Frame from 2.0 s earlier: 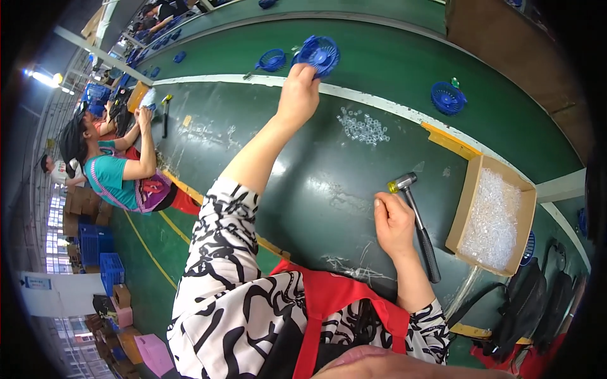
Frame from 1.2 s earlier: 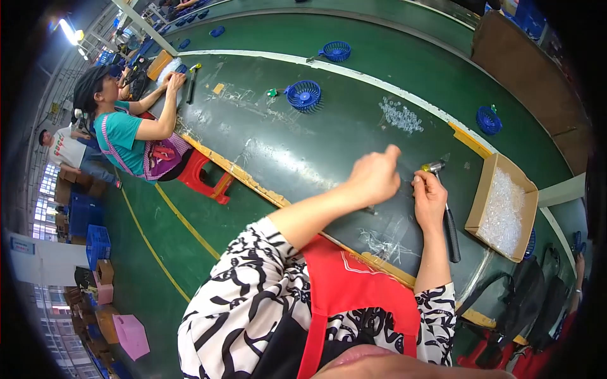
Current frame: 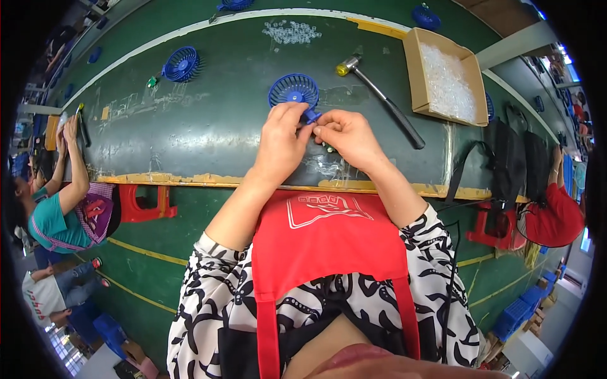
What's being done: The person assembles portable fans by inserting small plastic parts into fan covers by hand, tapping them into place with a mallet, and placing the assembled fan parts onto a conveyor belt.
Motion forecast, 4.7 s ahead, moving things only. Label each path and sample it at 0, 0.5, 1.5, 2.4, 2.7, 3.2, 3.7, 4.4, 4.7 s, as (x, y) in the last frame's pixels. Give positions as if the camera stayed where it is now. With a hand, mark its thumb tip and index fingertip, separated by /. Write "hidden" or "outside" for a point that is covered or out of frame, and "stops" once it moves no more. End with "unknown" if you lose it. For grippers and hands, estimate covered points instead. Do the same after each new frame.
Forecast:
yellow-tipped mallet: (379, 97) (379, 97) (378, 98) (446, 91) (364, 104) (371, 109) stops
blue fan cover with wired circuit board: (293, 97) (307, 101) (312, 121) (306, 107) (303, 102) (309, 106) (321, 109) (360, 113) (370, 114)
left hand: (309, 127)/(306, 107) (308, 122)/(309, 106) (321, 100)/(318, 104) unknown
right hand: (315, 130)/(315, 128) (324, 130)/(321, 130) (360, 100)/(365, 92) (399, 94)/(404, 71) (367, 112)/(363, 97) (325, 101)/(321, 99) (327, 106)/(327, 104) (333, 102)/(326, 105) (332, 103)/(325, 109)

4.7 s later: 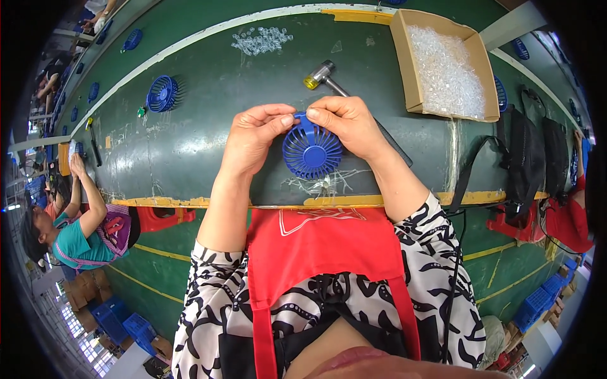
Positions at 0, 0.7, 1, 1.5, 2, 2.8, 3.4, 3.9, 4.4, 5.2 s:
blue fan cover with wired circuit board: (312, 151) (261, 124) (169, 40) outside stops
blue fan cover with wired circuit board: (162, 94) (162, 94) (162, 94) (162, 94) (182, 104) (265, 113) (268, 114) (275, 105) (270, 102) (274, 107)
left hand: (288, 120)/(291, 109) (270, 112)/(268, 119) (197, 58)/(190, 60) (181, 85)/(165, 68) (184, 108)/(174, 96) (234, 152)/(252, 129) (272, 143)/(269, 121) (279, 128)/(275, 112) (275, 126)/(272, 106) (274, 130)/(270, 109)
right hand: (308, 114)/(303, 119) (307, 114)/(306, 114) (308, 116)/(307, 112) (310, 117)/(307, 112) (301, 110)/(297, 108) (297, 103)/(292, 104) (301, 102)/(295, 105) (285, 108)/(289, 110) (280, 130)/(285, 132) (290, 134)/(288, 140)

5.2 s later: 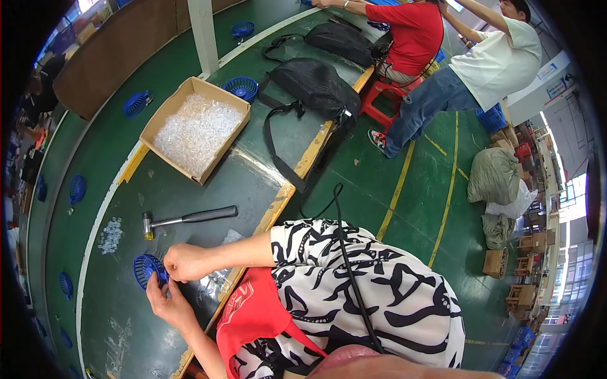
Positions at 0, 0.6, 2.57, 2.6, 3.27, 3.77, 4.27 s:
blue fan cover with wired circuit board: (77, 189) (77, 189) (77, 189) (77, 189) (109, 106) (62, 148) hidden
blue fan cover with wired circuit board: (148, 271) (148, 267) (167, 284) (168, 282) (183, 286) (171, 281) (173, 283)
left hand: (168, 280)/(152, 272) (175, 273)/(157, 266) (127, 261)/(131, 262) (124, 251)/(127, 251) (135, 124)/(130, 118) (91, 186)/(88, 185) (90, 277)/(82, 282)
right hand: (175, 273)/(178, 278) (179, 270)/(180, 272) (158, 274)/(163, 268) (160, 268)/(165, 263) (173, 274)/(175, 266) (168, 267)/(171, 261) (170, 264)/(172, 259)

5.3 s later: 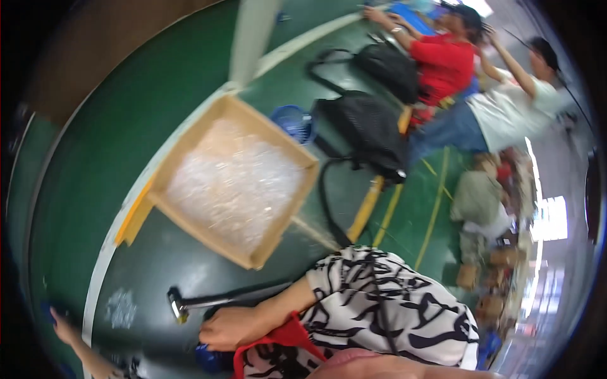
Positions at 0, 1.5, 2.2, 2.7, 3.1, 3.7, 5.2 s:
yellow-tipped mallet: (226, 299) (226, 299) (226, 299) (226, 299) (226, 299) (226, 303) (241, 301)
blue fan cover with wired circuit board: (213, 357) (220, 354) (267, 360) outside (264, 373) (228, 369) (227, 370)
blue fan cover with wired circuit board: (48, 313) outside stops
left hand: (54, 297)/(53, 302) (161, 368)/(148, 361) (232, 350)/(225, 341) (232, 359)/(234, 351) (231, 340)/(236, 335) (238, 340)/(190, 352) (247, 343)/(193, 360)
right hand: (216, 347)/(215, 334) (198, 336)/(193, 328) (238, 355)/(232, 347) (249, 355)/(246, 351) (246, 339)/(244, 337) (233, 307)/(226, 300) (207, 332)/(205, 326)

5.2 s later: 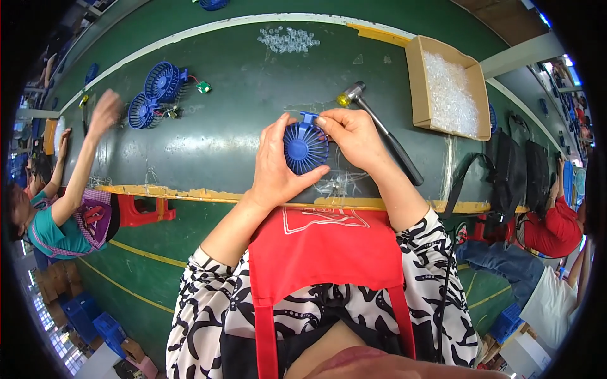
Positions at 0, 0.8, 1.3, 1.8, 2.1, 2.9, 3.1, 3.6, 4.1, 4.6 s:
blue fan cover with wired circuit board: (303, 147) (321, 128) (322, 132) (341, 142) (343, 144) outside outside (433, 10) stops
blue fan cover with wired circuit board: (213, 3) (213, 3) (213, 3) (213, 3) (213, 3) (213, 3) (213, 3) outside (330, 70) (300, 113)
left hand: (322, 169)/(287, 113) (282, 57)/(276, 52) (284, 75)/(281, 72) (299, 111)/(304, 106) (300, 117)/(305, 110) (239, 11)/(234, 7) (277, 7)/outside (334, 6)/(334, 0) (306, 77)/(305, 64) (275, 151)/(287, 128)
right hand: (319, 121)/(316, 121) (319, 117)/(316, 118) (321, 118)/(318, 117) (324, 117)/(316, 119) (322, 119)/(316, 122) (313, 122)/(313, 115) (313, 124)/(312, 118) (310, 122)/(311, 120) (317, 112)/(313, 110) (324, 105)/(318, 101)

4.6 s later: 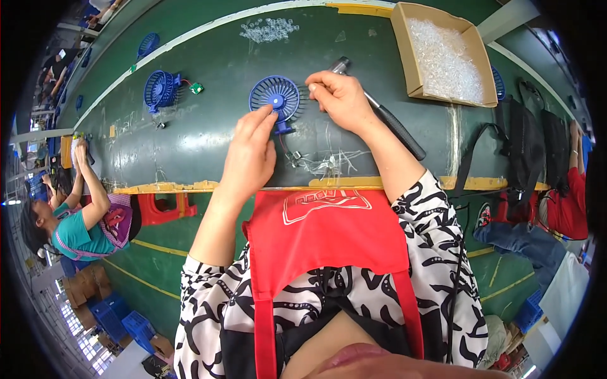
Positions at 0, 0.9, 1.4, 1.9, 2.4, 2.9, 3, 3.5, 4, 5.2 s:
yellow-tipped mallet: (377, 107) (377, 107) (377, 107) (377, 107) (377, 107) (377, 107) (377, 107) (373, 104) (351, 93) (363, 89)
blue fan cover with wired circuit board: (274, 99) (259, 98) (263, 99) (276, 110) (275, 166) (293, 161) (293, 155) (269, 111) (272, 98) (262, 103)
left hand: (266, 139)/(273, 115) (287, 129)/(281, 112) (290, 131)/(284, 115) (290, 127)/(292, 107) (301, 133)/(306, 136) (313, 124)/(319, 134) (320, 116)/(323, 127) (322, 128)/(292, 91) (315, 123)/(269, 80) (320, 130)/(277, 87)
right hand: (311, 88)/(305, 85) (299, 138)/(300, 139) (303, 143)/(302, 142) (306, 137)/(304, 133) (318, 140)/(318, 138) (328, 139)/(328, 137) (334, 130)/(335, 128) (367, 104)/(374, 99) (347, 97)/(348, 83) (353, 89)/(353, 78)

